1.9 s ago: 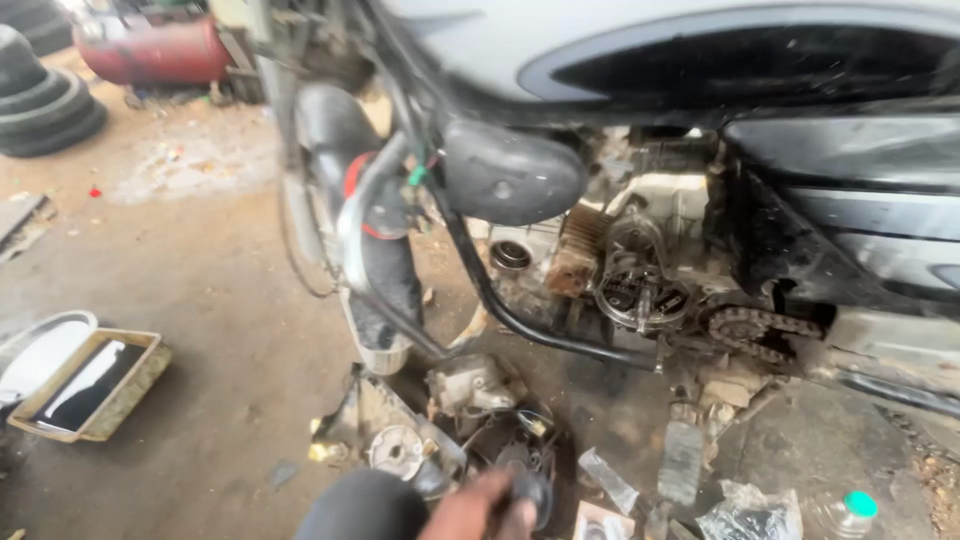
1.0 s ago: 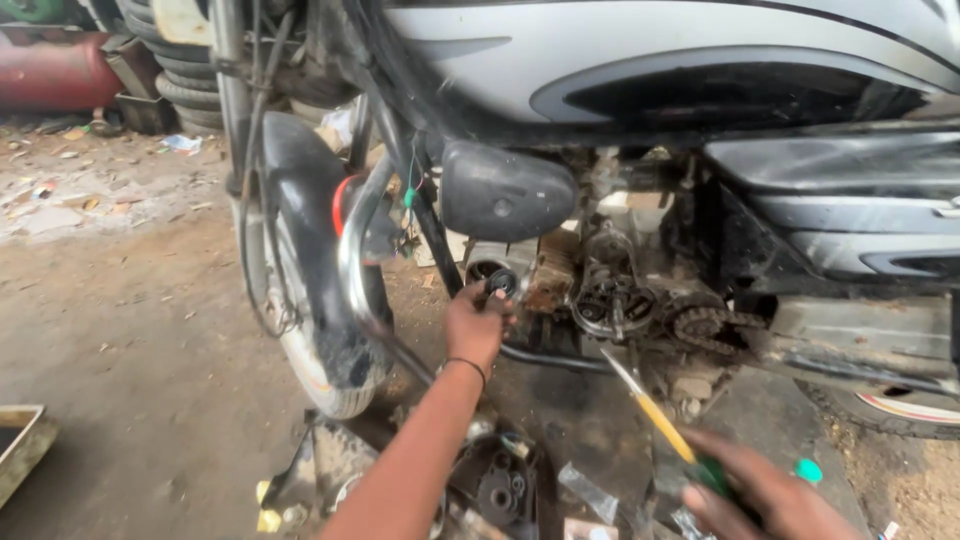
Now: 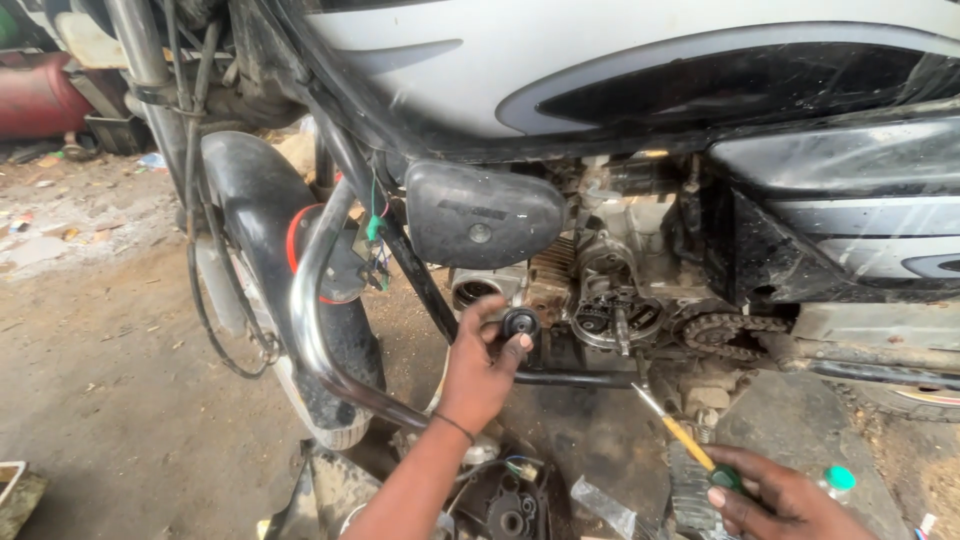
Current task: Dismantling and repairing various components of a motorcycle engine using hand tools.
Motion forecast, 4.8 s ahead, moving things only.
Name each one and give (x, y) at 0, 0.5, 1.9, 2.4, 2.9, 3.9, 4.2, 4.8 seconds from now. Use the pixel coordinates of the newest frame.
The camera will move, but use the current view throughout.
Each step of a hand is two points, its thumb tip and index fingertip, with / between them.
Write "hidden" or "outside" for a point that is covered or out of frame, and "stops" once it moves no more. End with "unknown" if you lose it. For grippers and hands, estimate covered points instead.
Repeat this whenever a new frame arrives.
small dark cam sprocket: (519, 326) (490, 300) (483, 301) stops
green and yellow screwdriver: (694, 449) (659, 451) hidden hidden (584, 401) (519, 347) (517, 358) (502, 358)
left hand: (526, 340)/(506, 308) (499, 316)/(481, 299) (496, 312)/(483, 295) (489, 309)/(476, 288) (484, 313)/(483, 300) (479, 304)/(484, 301) stops
right hand: (709, 491)/(705, 461) (687, 492)/(666, 450) unknown

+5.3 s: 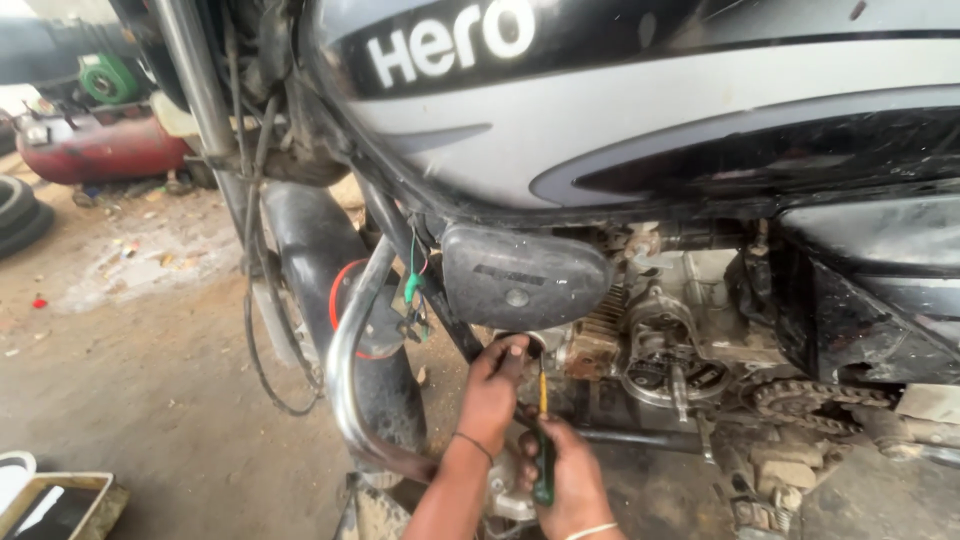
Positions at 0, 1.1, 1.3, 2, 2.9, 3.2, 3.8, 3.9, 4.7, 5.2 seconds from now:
green and yellow screwdriver: (543, 420) (527, 417) (533, 411) (526, 412) (515, 428) (521, 417) (506, 374) (507, 372) (514, 371) (516, 372)
left hand: (516, 349)/(525, 344) (526, 365)/(523, 352) (529, 364)/(533, 350) (529, 366)/(531, 346) (529, 379)/(532, 352) (527, 378)/(528, 358) (477, 378)/(478, 362) (476, 380)/(478, 362) (499, 391)/(495, 399) (493, 391)/(493, 395)
right hand: (544, 420)/(528, 418) (531, 420)/(515, 443) (538, 405)/(526, 436) (532, 400)/(523, 426) (523, 410)/(511, 430) (528, 399)/(514, 420) (498, 377)/(479, 379) (497, 376)/(478, 382) (510, 375)/(489, 382) (509, 369)/(491, 382)

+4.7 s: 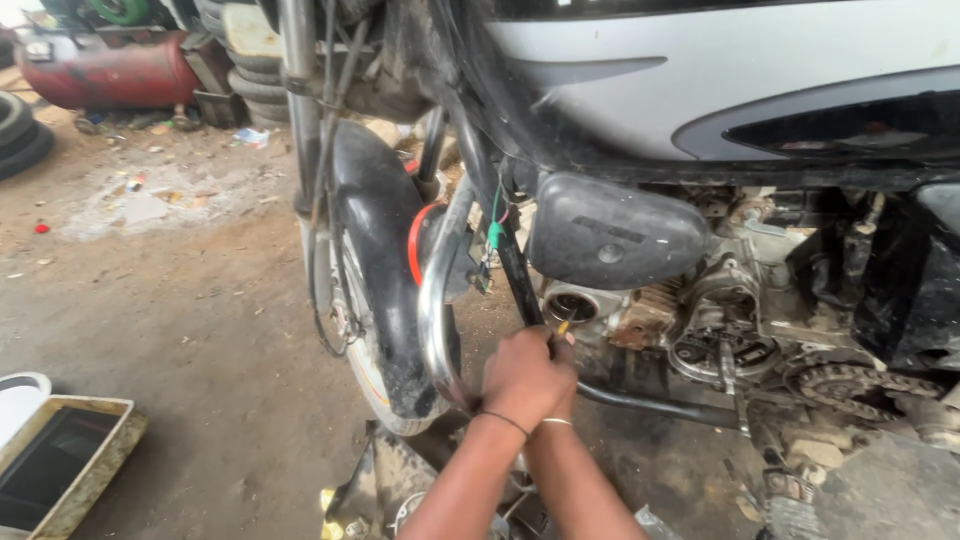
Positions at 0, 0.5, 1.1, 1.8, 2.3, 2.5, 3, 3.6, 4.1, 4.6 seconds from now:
green and yellow screwdriver: (561, 332) (565, 333) (591, 370) (628, 369) (614, 380) (616, 379) (627, 420) (660, 443) (650, 466) (705, 403)
left hand: (567, 341)/(556, 351) (561, 341)/(555, 346) (583, 350)/(581, 346) (611, 358)/(618, 355) (588, 337)/(589, 326) (596, 338)/(588, 313) (607, 323)/(604, 307) (605, 323)/(605, 301) (586, 338)/(592, 300) (605, 315)/(603, 293)
right hand: (557, 336)/(536, 339) (557, 329)/(539, 339) (597, 347)/(588, 360) (621, 345)/(619, 369) (608, 361)/(601, 385) (615, 358)/(603, 373) (628, 394)/(616, 414) (672, 420)/(652, 437) (645, 455)/(640, 455) (687, 380)/(684, 373)

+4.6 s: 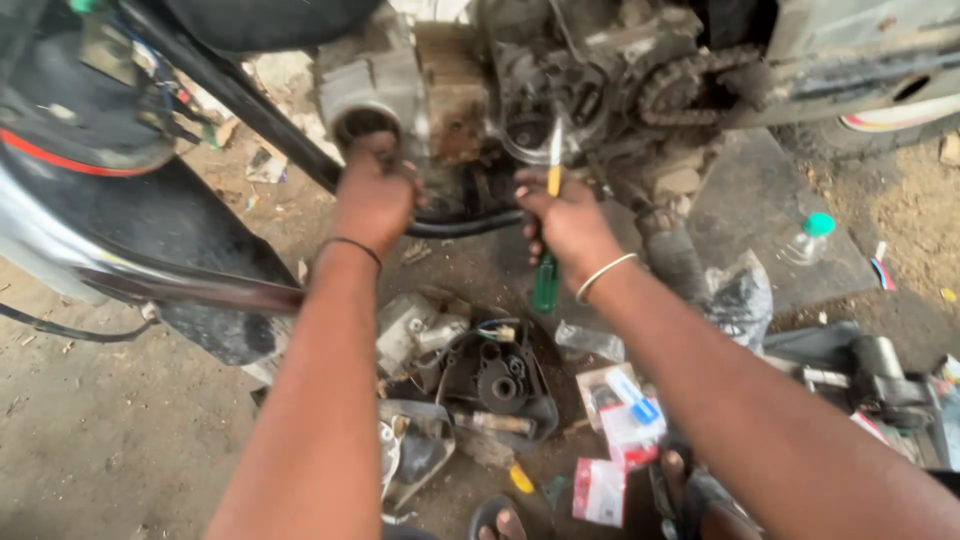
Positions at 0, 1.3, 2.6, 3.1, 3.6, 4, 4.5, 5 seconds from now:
green and yellow screwdriver: (550, 210) (426, 166) (397, 216) (422, 210) (431, 196) (425, 196) (385, 241) (376, 319)
left hand: (403, 170)/(393, 144) (405, 194)/(375, 136) (407, 176)/(384, 148) (438, 194)/(441, 179) (443, 184)/(452, 159) (444, 188)/(450, 168) (406, 166)/(416, 148) (419, 178)/(423, 149)
right hand: (521, 196)/(518, 189) (471, 153)/(477, 143) (470, 202)/(490, 185) (473, 213)/(464, 188) (469, 174)/(458, 173) (473, 169)/(465, 182) (449, 180)/(458, 181) (496, 286)/(483, 285)

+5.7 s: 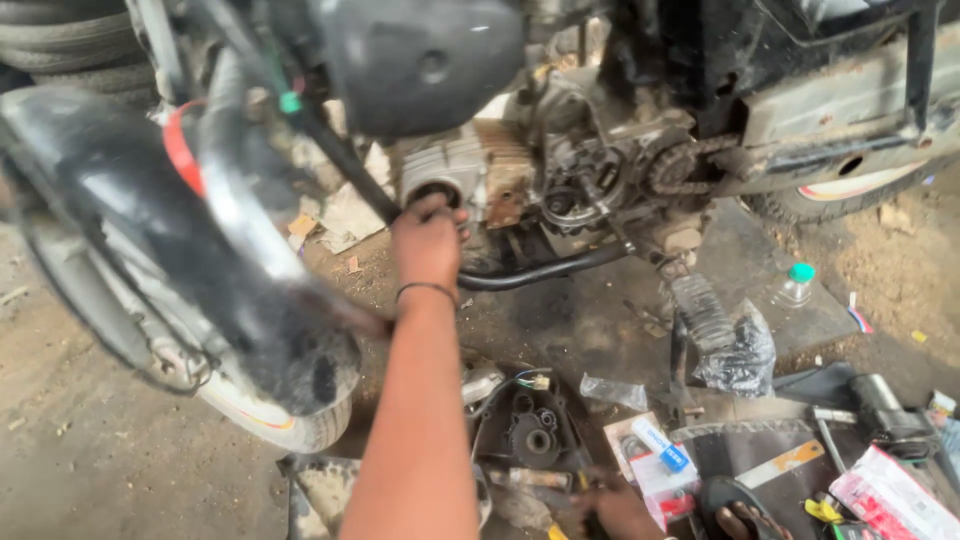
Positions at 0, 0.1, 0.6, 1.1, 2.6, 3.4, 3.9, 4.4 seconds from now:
green and yellow screwdriver: (585, 486) (600, 486) (605, 489) (610, 492) (613, 515) stops
black metal engine plate: (530, 430) (530, 430) (530, 430) (530, 430) (505, 441) (514, 432) (572, 376) (575, 347)
left hand: (448, 212)/(449, 195) (438, 201)/(442, 186) (366, 172)/(362, 169) (372, 196)/(371, 184) (466, 353)/(444, 326) (367, 392)/(371, 393) (373, 389)/(365, 379) (381, 359)/(357, 368)
right hand: (579, 493)/(582, 467) (591, 501)/(593, 476) (597, 493)/(596, 479) (609, 487)/(611, 469) (535, 427)/(550, 406) (542, 391)/(551, 392) (613, 384)/(614, 386) (604, 359)/(599, 357)

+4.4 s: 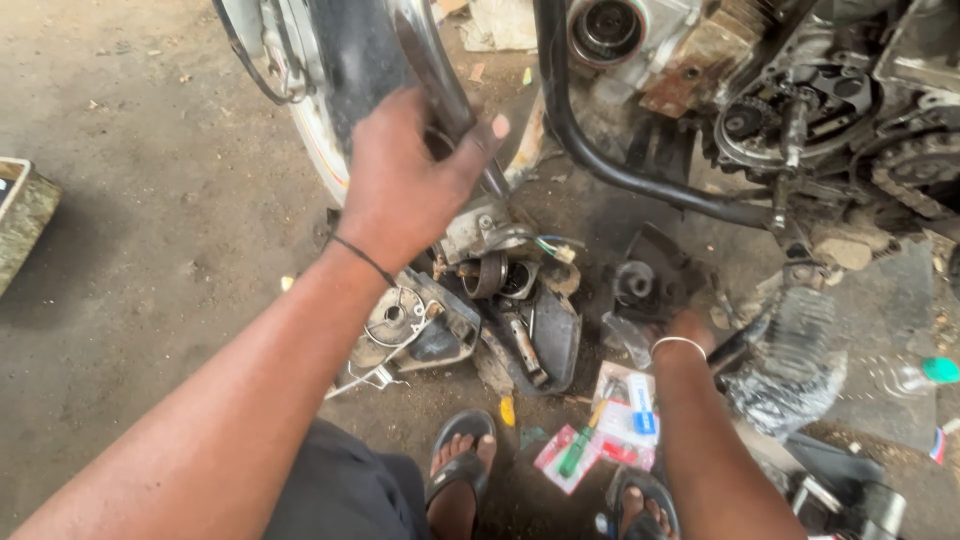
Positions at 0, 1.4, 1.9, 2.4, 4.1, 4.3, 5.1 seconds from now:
small dark engine part: hidden (538, 285) (466, 252) outside outside outside (814, 78)
left hand: (498, 128)/(468, 128) (463, 232)/(426, 182) unknown
right hand: (674, 312)/(669, 308) (532, 302)/(535, 267) (446, 243)/(438, 222) outside outside outside (759, 104)/(771, 76)

